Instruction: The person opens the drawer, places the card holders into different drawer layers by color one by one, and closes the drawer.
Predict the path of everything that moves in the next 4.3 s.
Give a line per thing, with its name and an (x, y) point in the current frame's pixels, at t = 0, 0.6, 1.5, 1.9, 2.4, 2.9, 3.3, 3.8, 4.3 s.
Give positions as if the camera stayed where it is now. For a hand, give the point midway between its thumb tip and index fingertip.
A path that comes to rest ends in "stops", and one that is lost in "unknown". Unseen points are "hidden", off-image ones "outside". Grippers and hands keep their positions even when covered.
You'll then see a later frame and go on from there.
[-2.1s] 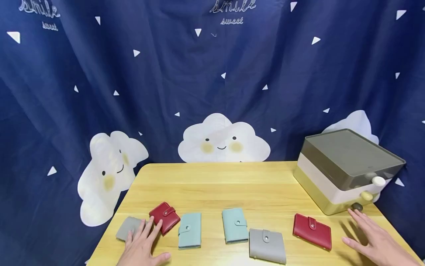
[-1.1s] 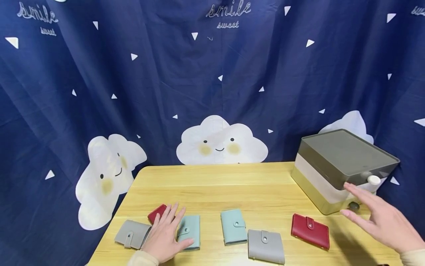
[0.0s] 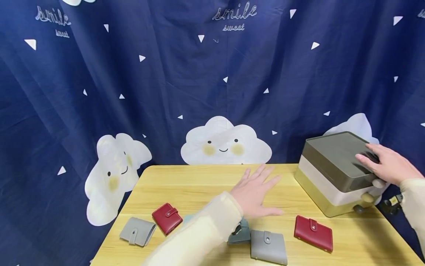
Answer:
small three-tier drawer cabinet: (344, 171) (342, 169) (340, 169) (332, 169) (324, 169) (316, 167) (308, 167) (297, 166) (284, 165)
left hand: (283, 194) (351, 198) (349, 191) (339, 189) (327, 185) (314, 181) (303, 175) (286, 173) (269, 171)

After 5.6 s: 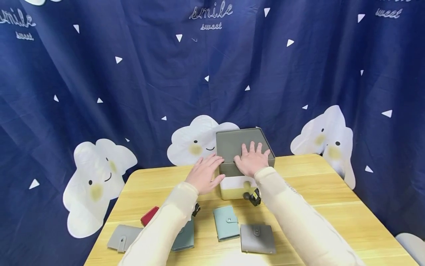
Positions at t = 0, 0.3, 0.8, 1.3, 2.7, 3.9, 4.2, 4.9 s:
small three-tier drawer cabinet: (244, 162) (240, 162) (238, 163) (239, 163) (229, 159) (225, 159) stops
left hand: (223, 168) (219, 169) (221, 165) (224, 151) unknown
right hand: (239, 150) (233, 151) (242, 148) (251, 148) (236, 145) (231, 145) stops

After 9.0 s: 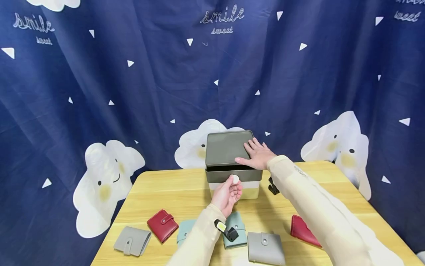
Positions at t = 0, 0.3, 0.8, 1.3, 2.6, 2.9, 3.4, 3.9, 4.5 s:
dark grey drawer with white knob: (234, 174) (234, 176) (235, 178) (235, 181) (238, 188) stops
left hand: (236, 179) (237, 183) (238, 189) (239, 194) (244, 208) (244, 209) (243, 210) (238, 217) (219, 218)

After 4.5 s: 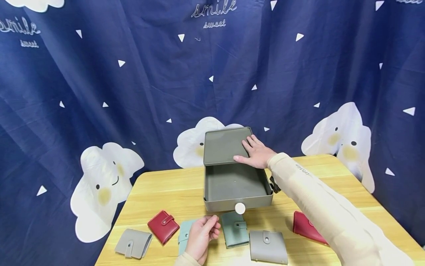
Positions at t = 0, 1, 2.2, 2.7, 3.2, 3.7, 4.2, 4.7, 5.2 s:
grey card holder: (133, 244) (133, 244) (133, 244) (141, 242) (141, 242) (139, 240) (131, 238) (129, 240) (132, 231)
left hand: (217, 219) (166, 216) (142, 235) (140, 244) (139, 246) (135, 246) (130, 241) (128, 242) (130, 236)

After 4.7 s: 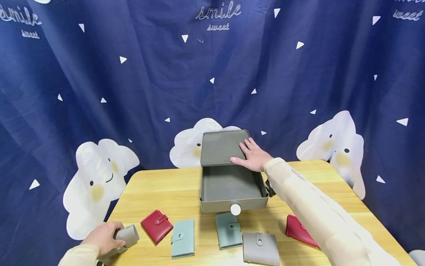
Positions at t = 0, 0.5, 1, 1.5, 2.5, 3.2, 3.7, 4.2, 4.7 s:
grey card holder: (126, 238) (130, 229) (142, 217) (156, 205) (173, 194) (183, 188) (195, 182) (210, 177) (229, 172)
left hand: (122, 241) (125, 235) (140, 219) (154, 205) (170, 190) (174, 182) (182, 180) (196, 173) (213, 169)

